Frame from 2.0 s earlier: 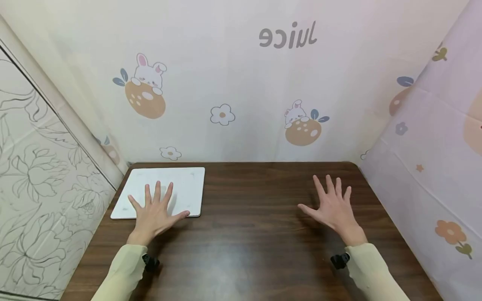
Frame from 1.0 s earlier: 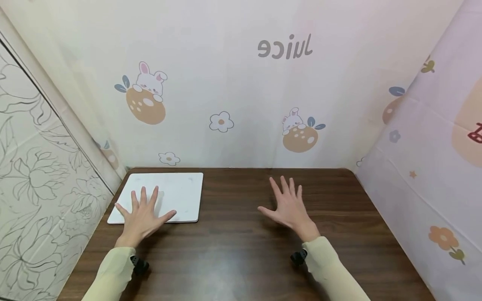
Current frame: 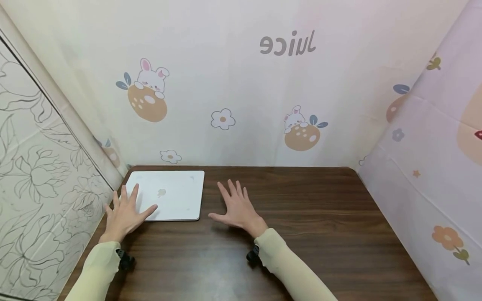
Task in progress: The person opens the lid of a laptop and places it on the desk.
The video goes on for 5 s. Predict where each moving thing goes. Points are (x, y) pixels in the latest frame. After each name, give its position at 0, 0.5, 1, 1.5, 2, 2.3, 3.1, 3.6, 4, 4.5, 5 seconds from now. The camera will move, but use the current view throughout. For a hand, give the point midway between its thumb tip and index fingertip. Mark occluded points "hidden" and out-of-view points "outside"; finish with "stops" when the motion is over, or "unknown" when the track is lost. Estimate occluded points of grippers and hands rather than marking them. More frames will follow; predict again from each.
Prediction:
right hand: (221, 199) (206, 205) (195, 207) (191, 208) stops

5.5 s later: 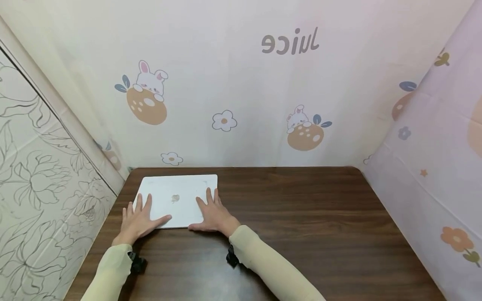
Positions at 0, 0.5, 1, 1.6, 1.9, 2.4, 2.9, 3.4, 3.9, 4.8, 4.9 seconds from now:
white laptop: (175, 200) (178, 202) (180, 201) (180, 202) (181, 202) (184, 203) (187, 204) (191, 204) (195, 205) (201, 206) (202, 206)
right hand: (199, 213) (202, 214) (204, 213) (202, 214) (203, 214) (206, 214) (210, 215) (214, 217) (218, 217) (226, 218) (227, 218)

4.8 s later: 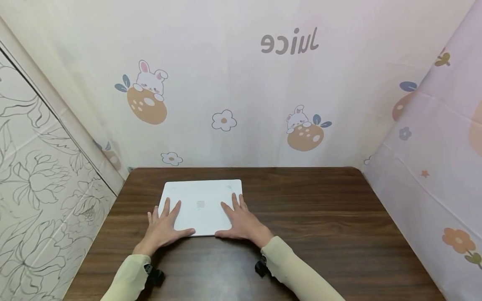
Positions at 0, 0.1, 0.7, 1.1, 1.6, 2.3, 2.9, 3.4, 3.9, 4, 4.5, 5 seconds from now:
white laptop: (200, 207) (202, 206) (207, 208) (211, 209) (218, 210) (225, 210) (233, 211) (238, 212) (241, 213) (241, 213) (245, 213) (247, 213)
right hand: (225, 219) (227, 218) (232, 220) (237, 223) unknown

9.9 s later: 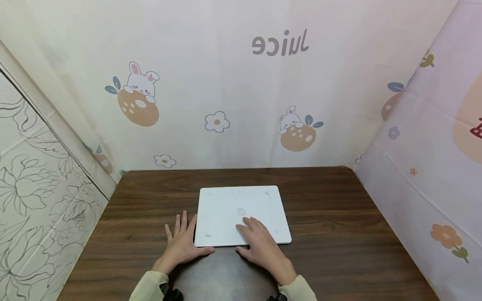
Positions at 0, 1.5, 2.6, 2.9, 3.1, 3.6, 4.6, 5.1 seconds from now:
right hand: (244, 240) (245, 242) (246, 238) (248, 236) (249, 236) (249, 235) (248, 231) (247, 227)

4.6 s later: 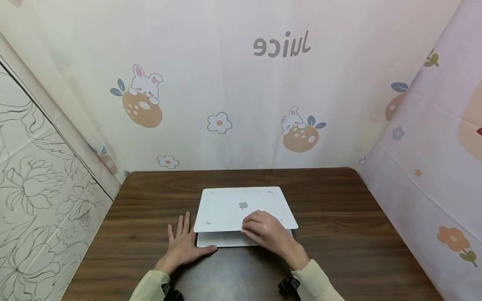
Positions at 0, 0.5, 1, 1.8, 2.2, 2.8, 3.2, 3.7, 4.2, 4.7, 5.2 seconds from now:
right hand: (249, 232) (249, 227) (249, 224) (248, 220) (248, 217) (249, 212) (249, 211) (248, 208) (248, 206) (248, 202) (247, 200)

